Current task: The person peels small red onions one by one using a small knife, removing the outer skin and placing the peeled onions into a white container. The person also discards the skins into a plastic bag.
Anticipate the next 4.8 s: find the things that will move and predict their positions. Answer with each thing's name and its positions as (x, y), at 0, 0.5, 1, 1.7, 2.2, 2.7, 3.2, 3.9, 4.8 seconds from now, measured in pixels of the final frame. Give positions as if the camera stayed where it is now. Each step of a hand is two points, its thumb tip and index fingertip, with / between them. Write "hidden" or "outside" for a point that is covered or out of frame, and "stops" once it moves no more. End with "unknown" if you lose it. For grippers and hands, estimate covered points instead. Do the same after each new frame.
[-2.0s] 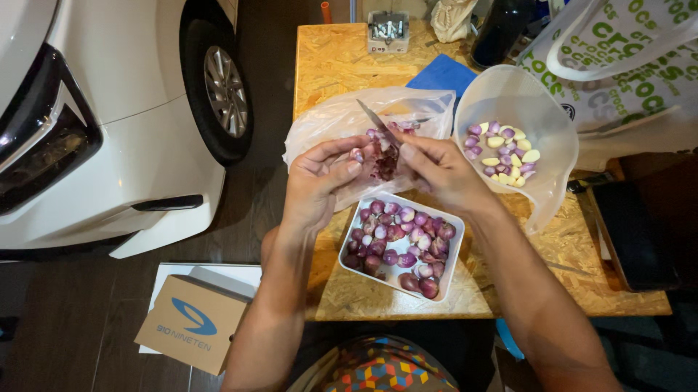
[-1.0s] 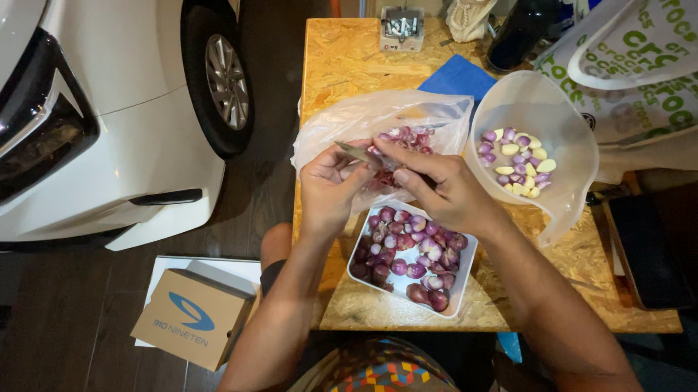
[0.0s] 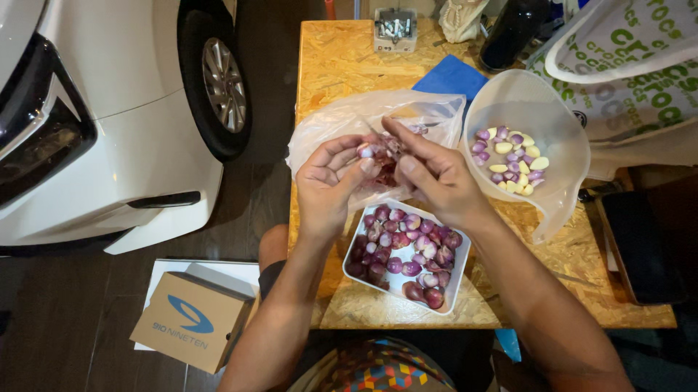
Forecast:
small knife: (389, 147) (389, 152) (386, 151) (409, 138) (394, 146) (386, 147) (407, 134) (421, 141) (418, 136)
left hand: (366, 165)/(360, 140) (366, 162)/(362, 141) (363, 158)/(363, 142) (344, 152)/(356, 133) (365, 160)/(362, 139) (356, 154)/(361, 134) (344, 151)/(364, 139) (399, 249)/(411, 218) (422, 220)/(422, 224)
right hand: (404, 165)/(391, 127) (397, 164)/(382, 139) (401, 163)/(384, 144) (423, 144)/(403, 133) (404, 157)/(396, 121) (396, 162)/(382, 143) (411, 154)/(401, 132) (407, 151)/(418, 128) (413, 149)/(419, 130)

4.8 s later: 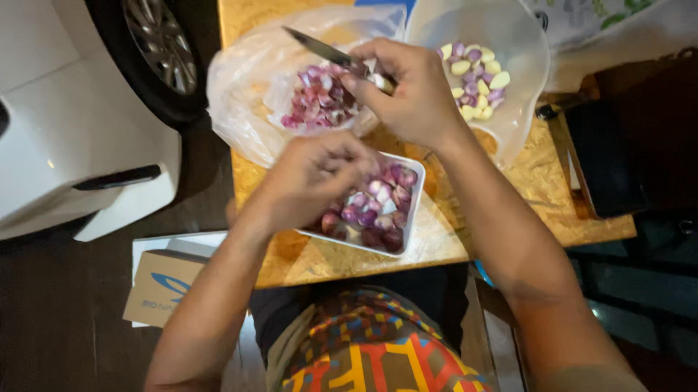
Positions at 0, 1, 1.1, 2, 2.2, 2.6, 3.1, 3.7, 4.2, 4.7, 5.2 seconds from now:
small knife: (358, 68) (349, 85) (359, 76) (335, 67) (341, 65) (302, 101) (308, 99) (304, 82) (325, 86) (341, 67) (311, 96)
small red onion: hidden (313, 108) (309, 109) (307, 96) (311, 94) (298, 94) (300, 92) (306, 87) (303, 95) (301, 92) (300, 90)
left hand: (367, 165)/(369, 168) (298, 106)/(318, 94) (295, 107)/(317, 96) (294, 96)/(305, 84) (296, 98)/(306, 85) (283, 95)/(299, 86) (295, 101)/(307, 98) (298, 96)/(309, 87) (286, 99)/(308, 92) (290, 100)/(306, 86) (290, 95)/(303, 87)
right hand: (353, 84)/(358, 60) (322, 107)/(314, 99) (326, 107)/(319, 101) (322, 100)/(316, 67) (321, 86)/(321, 74) (320, 111)/(300, 66) (324, 114)/(299, 70) (320, 97)/(306, 74) (342, 86)/(320, 80) (338, 87)/(335, 56) (322, 111)/(298, 74)

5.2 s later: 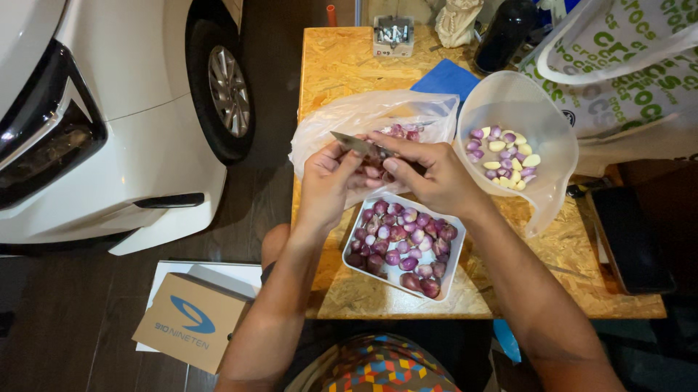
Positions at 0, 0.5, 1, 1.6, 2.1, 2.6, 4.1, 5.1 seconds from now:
small knife: (380, 152) (383, 144) (388, 149) (402, 128) (407, 136) (383, 158) (373, 145) (373, 158)
left hand: (358, 150)/(368, 144) (366, 150)/(371, 135) (367, 151)/(370, 131) (354, 147)/(367, 130) (366, 156)/(362, 138) (364, 158)/(363, 140) (363, 156)/(352, 134) (352, 157)/(357, 134)
right hand: (387, 165)/(372, 135) (392, 159)/(377, 137) (402, 155)/(381, 143) (403, 140)/(401, 113) (400, 149)/(400, 122) (394, 168)/(378, 130) (387, 162)/(372, 136) (384, 171)/(369, 138)

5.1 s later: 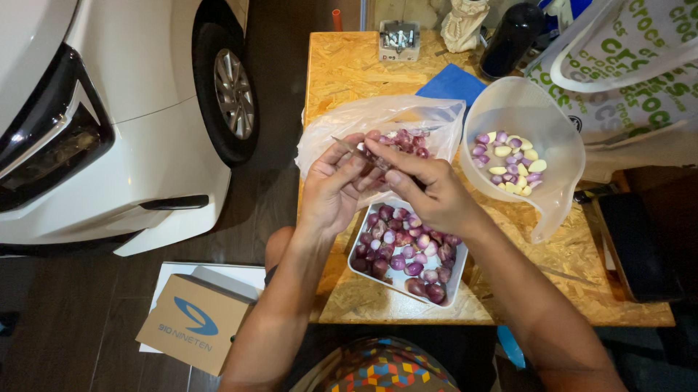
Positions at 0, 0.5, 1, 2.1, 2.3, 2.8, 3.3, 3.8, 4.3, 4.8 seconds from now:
small knife: (376, 162) (380, 161) (378, 152) (382, 155) (376, 153) (385, 151) (394, 143) (422, 131) (433, 127) (432, 145)
small red onion: (364, 150) (366, 150) (370, 151) (367, 149) (367, 150) (369, 147) (363, 150) (395, 192) hidden hidden
left hand: (355, 161)/(360, 138) (361, 160)/(363, 147) (365, 160)/(366, 144) (364, 159)/(359, 141) (364, 160)/(361, 147) (357, 153)/(361, 138) (359, 159)/(361, 136) (401, 207)/(407, 182) (375, 228)/(377, 226) (384, 215)/(376, 214)
right hand: (388, 176)/(373, 142) (392, 178)/(378, 144) (392, 167)/(377, 141) (388, 171)/(375, 137) (387, 169)/(373, 139) (392, 163)/(374, 138) (403, 155)/(388, 135) (417, 143)/(421, 120) (420, 136)/(440, 138) (431, 153)/(436, 137)

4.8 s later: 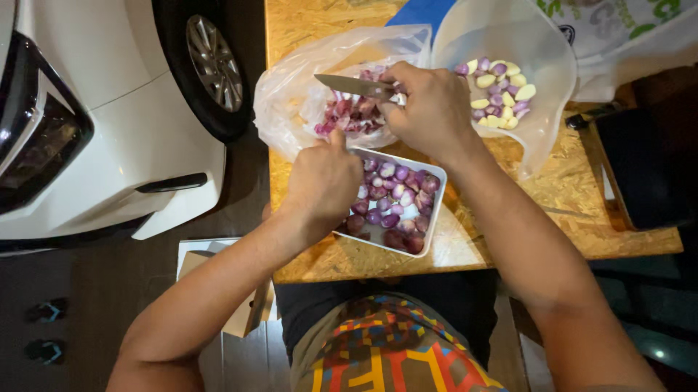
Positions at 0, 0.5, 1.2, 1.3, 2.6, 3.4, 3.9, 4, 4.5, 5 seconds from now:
small knife: (381, 90) (385, 94) (372, 94) (370, 97) (314, 101) (339, 77) (319, 89) (317, 89) (319, 94) (332, 82)
small red onion: hidden hidden (315, 98) (318, 99) (314, 97) (311, 89) (311, 91) (311, 89) (309, 87) (314, 83)
left hand: (344, 174)/(337, 174) (339, 187)/(332, 180) (312, 110)/(320, 95) (316, 110)/(324, 96) (309, 104)/(319, 96) (301, 97)/(313, 80) (306, 98)/(312, 82) (306, 98)/(314, 83) (306, 97)/(312, 81) (304, 94)/(310, 71)
right hand: (381, 100)/(384, 81) (386, 104)/(393, 89) (377, 102)/(384, 94) (372, 105)/(380, 96) (330, 113)/(312, 80) (353, 89)/(340, 73) (333, 105)/(320, 69) (329, 109)/(313, 72) (332, 111)/(314, 80) (343, 95)/(329, 75)

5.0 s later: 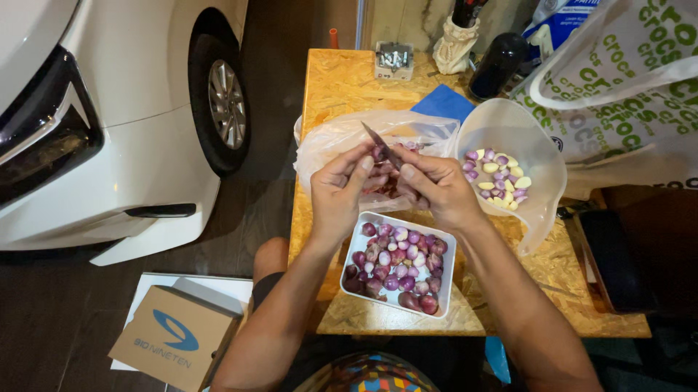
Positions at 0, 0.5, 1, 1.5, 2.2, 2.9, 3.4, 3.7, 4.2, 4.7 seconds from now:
small knife: (393, 156) (400, 149) (400, 164) (378, 169) (389, 164) (394, 165) (394, 164) (398, 173) (399, 173) (392, 168)
small red onion: (376, 154) (368, 155) (362, 158) (367, 161) (374, 161) (374, 161) (375, 164) (374, 167) (378, 169) (372, 167)
left hand: (368, 162)/(373, 143) (364, 166)/(369, 147) (349, 157)/(368, 149) (360, 163)/(375, 148) (367, 169)/(377, 161) (369, 168)/(378, 153) (367, 170)/(376, 155) (365, 169)/(378, 159) (366, 174)/(376, 163) (360, 170)/(370, 165)
right hand: (403, 169)/(389, 149) (413, 164)/(397, 144) (405, 177)/(398, 137) (392, 181)/(380, 148) (403, 176)/(386, 157) (403, 174)/(386, 154) (409, 172)/(387, 158) (409, 174)/(385, 165) (410, 173)/(389, 166) (404, 183)/(386, 152)

